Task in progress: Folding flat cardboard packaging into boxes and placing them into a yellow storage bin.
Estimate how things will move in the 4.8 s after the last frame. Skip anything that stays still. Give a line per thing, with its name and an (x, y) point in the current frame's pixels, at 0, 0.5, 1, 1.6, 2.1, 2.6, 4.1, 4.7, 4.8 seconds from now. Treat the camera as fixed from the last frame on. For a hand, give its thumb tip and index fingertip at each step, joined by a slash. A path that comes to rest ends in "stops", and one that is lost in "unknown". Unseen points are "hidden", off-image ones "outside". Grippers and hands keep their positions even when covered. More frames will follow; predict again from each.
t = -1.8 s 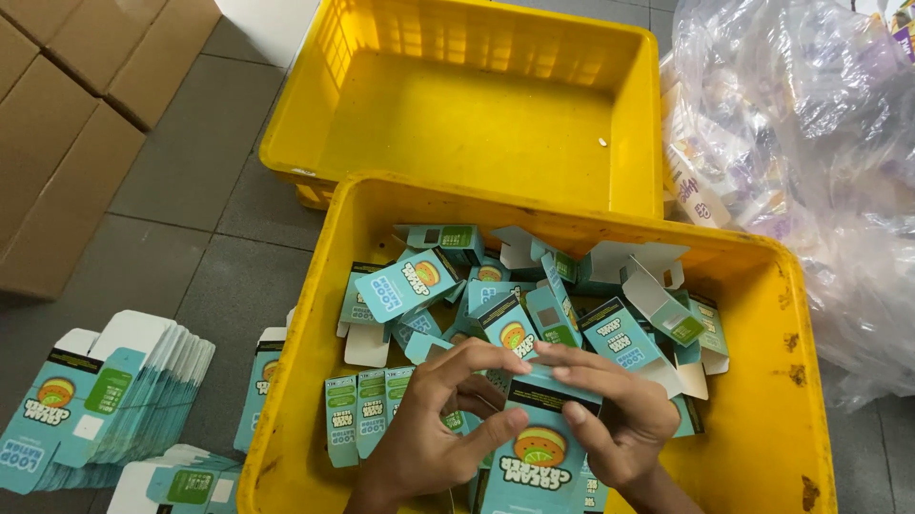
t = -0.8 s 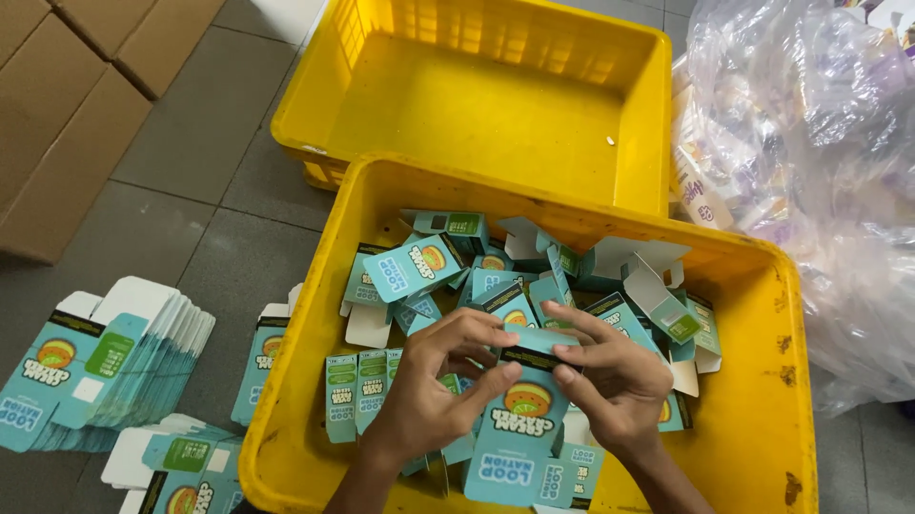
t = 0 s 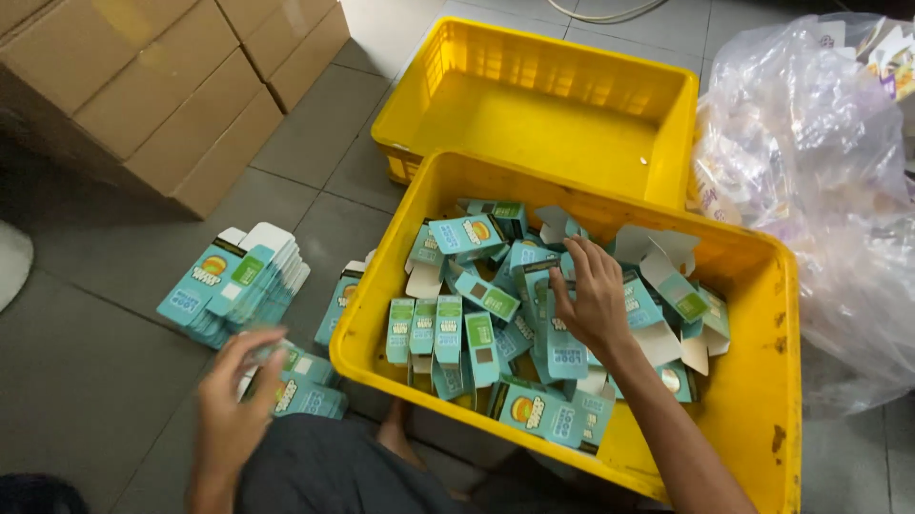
teal cream cracker carton: (563, 331) (551, 334) (547, 321) (540, 319) (548, 323) (557, 315) stops
teal cream cracker carton: (340, 304) (340, 304) (340, 304) (331, 288) (323, 278) (517, 284) (547, 279) (544, 293) (542, 288)
left hand: (284, 365)/(284, 336) (264, 411)/(282, 397) (331, 290)/(321, 287) (339, 308)/(330, 299) (325, 289)/(313, 308) (514, 298)/(520, 266) (548, 268)/(561, 211) (541, 280)/(553, 252) (539, 286)/(548, 251)
right hand: (552, 272)/(566, 242) (535, 288)/(539, 269) (537, 269)/(534, 261) (540, 279)/(537, 267) (543, 272)/(537, 263) (535, 284)/(550, 246) (567, 299)/(574, 262) (573, 309)/(576, 267) (598, 299)/(578, 269)

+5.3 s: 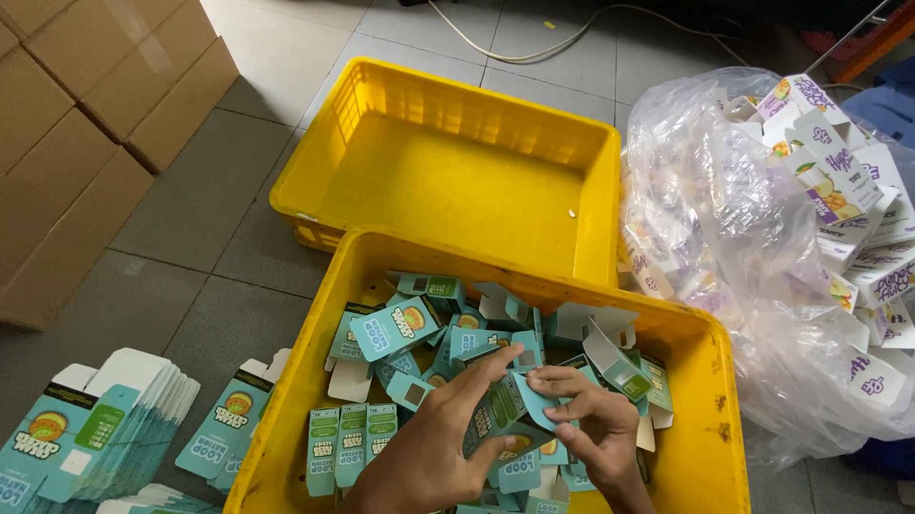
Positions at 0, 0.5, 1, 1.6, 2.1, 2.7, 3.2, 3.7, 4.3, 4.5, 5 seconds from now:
teal cream cracker carton: (512, 421) (514, 442) (515, 443) (517, 446) (526, 454) (528, 443) (514, 319) (491, 309) stops
teal cream cracker carton: (232, 420) (232, 420) (232, 420) (232, 420) (232, 420) (232, 420) (232, 420) (232, 420) (249, 412) (205, 373) (525, 454)
left hand: (510, 449)/(523, 351) (517, 454)/(541, 383) (514, 460)/(543, 380) (514, 459)/(543, 381) (519, 445)/(535, 395) (515, 445)/(527, 406) (211, 375)/(189, 351) (240, 424)/(220, 396) (248, 418)/(231, 418) (199, 393)/(203, 377) (493, 452)/(495, 432)
right hand: (557, 434)/(550, 424) (550, 426)/(545, 402) (560, 419)/(552, 397) (561, 442)/(544, 402) (550, 449)/(562, 405) (554, 438)/(559, 403) (562, 384)/(584, 338) (534, 389)/(554, 354) (545, 378)/(561, 354) (544, 391)/(546, 382) (515, 446)/(519, 382)

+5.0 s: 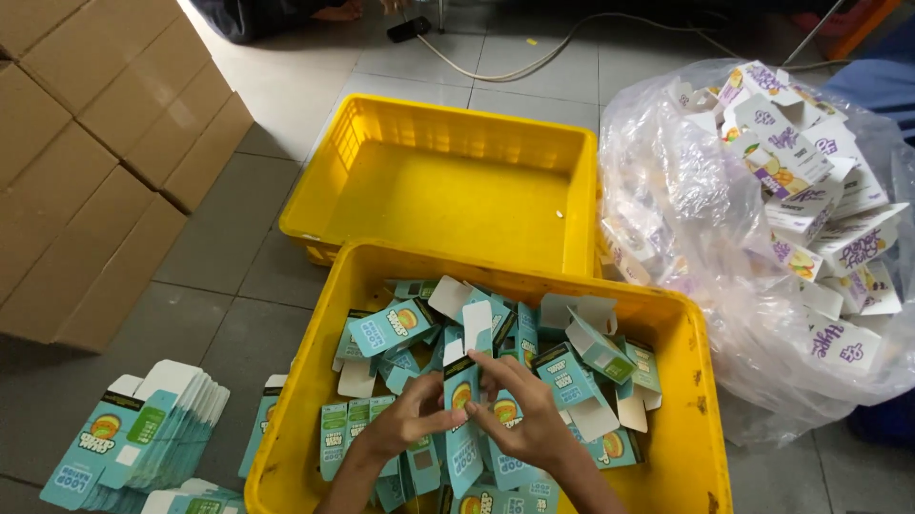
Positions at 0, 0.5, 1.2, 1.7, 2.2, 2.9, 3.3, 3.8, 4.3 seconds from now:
teal cream cracker carton: (465, 407) (435, 390) (426, 383) (413, 392) (418, 397) (406, 396) (416, 396) stops
left hand: (458, 419)/(464, 404) (450, 415)/(448, 363) (449, 402)/(435, 327) (448, 407)/(443, 332) (452, 413)/(441, 349) (453, 414)/(455, 353) (451, 415)/(455, 347) (450, 422)/(465, 357) (449, 416)/(461, 357)
right hand: (471, 408)/(468, 353) (471, 415)/(498, 397) (476, 392)/(491, 330) (482, 409)/(482, 373) (490, 414)/(510, 327) (487, 403)/(481, 373) (504, 388)/(491, 368) (508, 389)/(496, 371) (500, 394)/(488, 377)

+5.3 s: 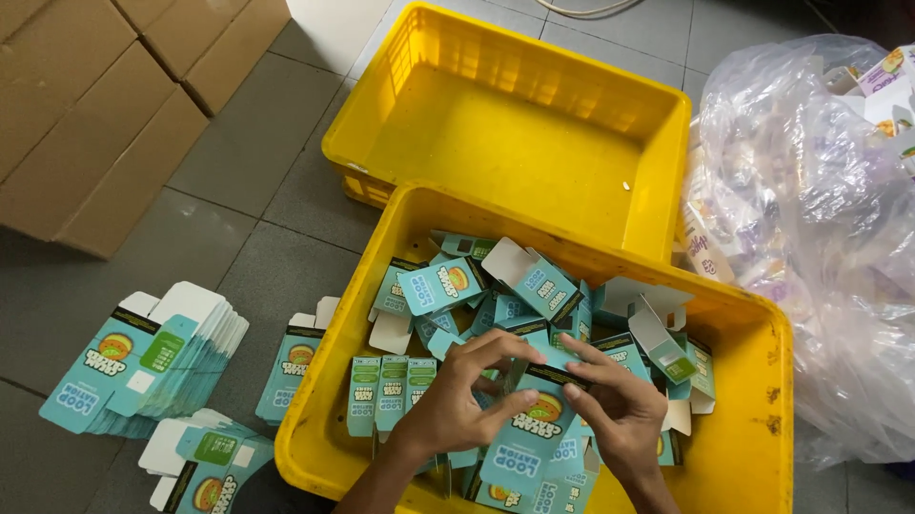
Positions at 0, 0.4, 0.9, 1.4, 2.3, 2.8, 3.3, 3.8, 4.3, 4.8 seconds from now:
teal cream cracker carton: (532, 421) (552, 356) (644, 513) stops
teal cream cracker carton: (295, 367) (295, 367) (295, 367) (244, 351) (553, 427) (544, 370) (559, 362) (555, 377) (548, 393) (532, 384)
left hand: (535, 400)/(542, 363) (282, 300)/(271, 282) (310, 363)/(293, 352) (248, 336)/(240, 334) (527, 416)/(543, 337) (549, 330)/(534, 301) (553, 343)/(536, 273) (553, 351)/(541, 295) (545, 348)/(548, 319) (554, 366)/(535, 304)
right hand: (569, 395)/(568, 371) (592, 361)/(671, 295) (553, 364)/(578, 322) (580, 381)/(579, 369) (535, 392)/(563, 386) (550, 335)/(571, 297) (563, 343)/(578, 291) (567, 358)/(577, 338) (570, 356)/(600, 293) (567, 345)/(565, 321)

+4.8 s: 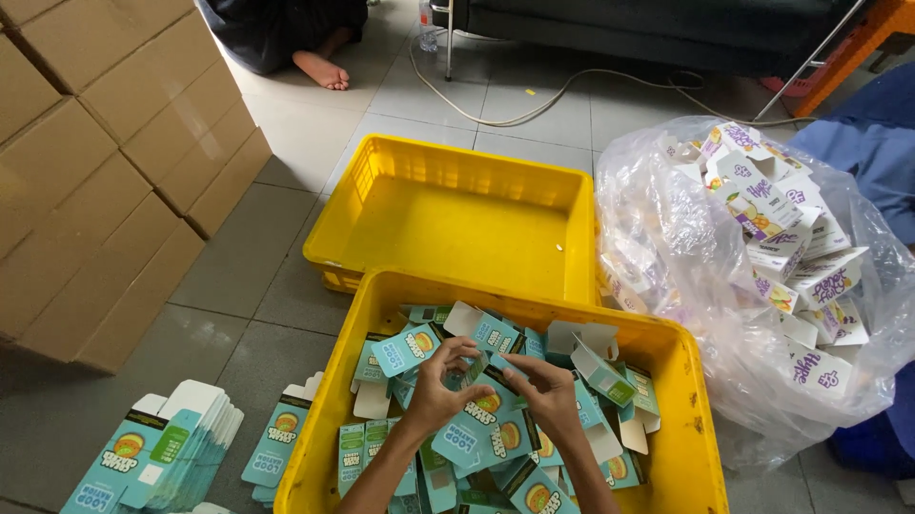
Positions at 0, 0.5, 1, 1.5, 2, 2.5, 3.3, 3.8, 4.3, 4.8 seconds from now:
teal cream cracker carton: (476, 410) (473, 409) (477, 411) (477, 412) (521, 343) (545, 348) (549, 333) stops
teal cream cracker carton: (282, 434) (282, 434) (282, 434) (282, 434) (282, 434) (282, 434) (489, 393) (502, 384) (493, 379) (497, 372)
left hand: (496, 394)/(476, 347) (495, 389)/(483, 343) (480, 370)/(484, 351) (482, 371)/(481, 359) (278, 376)/(275, 367) (290, 454)/(271, 446) (490, 413)/(476, 367) (486, 362)/(503, 370) (487, 401)/(502, 360) (501, 379)/(490, 333)
right hand: (507, 376)/(503, 357) (511, 378)/(503, 364) (498, 388)/(499, 355) (499, 387)/(501, 360) (534, 354)/(568, 318) (532, 359)/(543, 336) (494, 381)/(497, 350) (491, 386)/(509, 346) (505, 384)/(523, 374) (514, 369)/(517, 357)

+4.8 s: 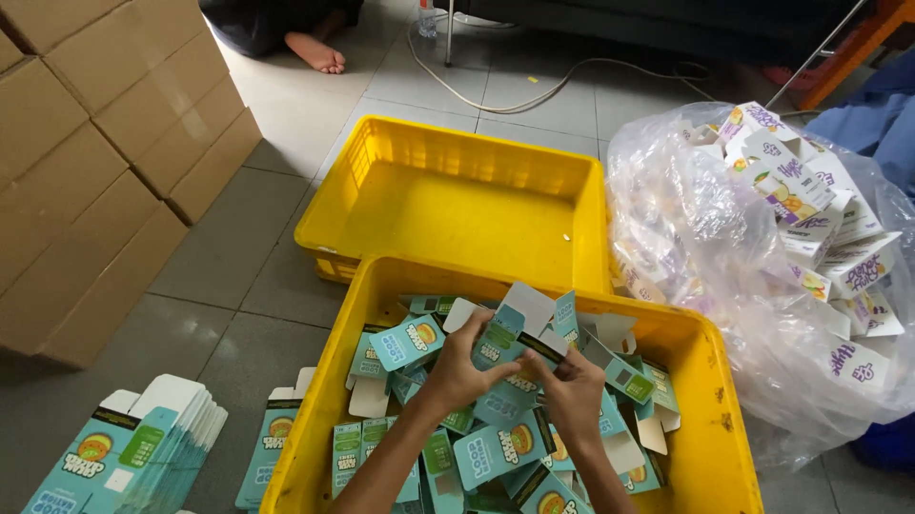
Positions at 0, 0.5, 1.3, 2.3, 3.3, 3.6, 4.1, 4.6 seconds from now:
teal cream cracker carton: (515, 360) (530, 385) (534, 404) (534, 404) (526, 411) (533, 410) (529, 397) (522, 406)
left hand: (516, 370)/(505, 318) (510, 371)/(508, 304) (520, 388)/(517, 342) (515, 390)/(523, 334) (514, 401)/(515, 328) (517, 404)/(523, 339) (505, 378)/(516, 336) (504, 379)/(510, 343)
right hand: (529, 359)/(533, 346) (538, 370)/(549, 316) (556, 368)/(542, 354) (545, 365)/(534, 344) (551, 368)/(540, 357) (549, 368)/(541, 360) (523, 385)/(533, 326) (528, 376)/(527, 346)

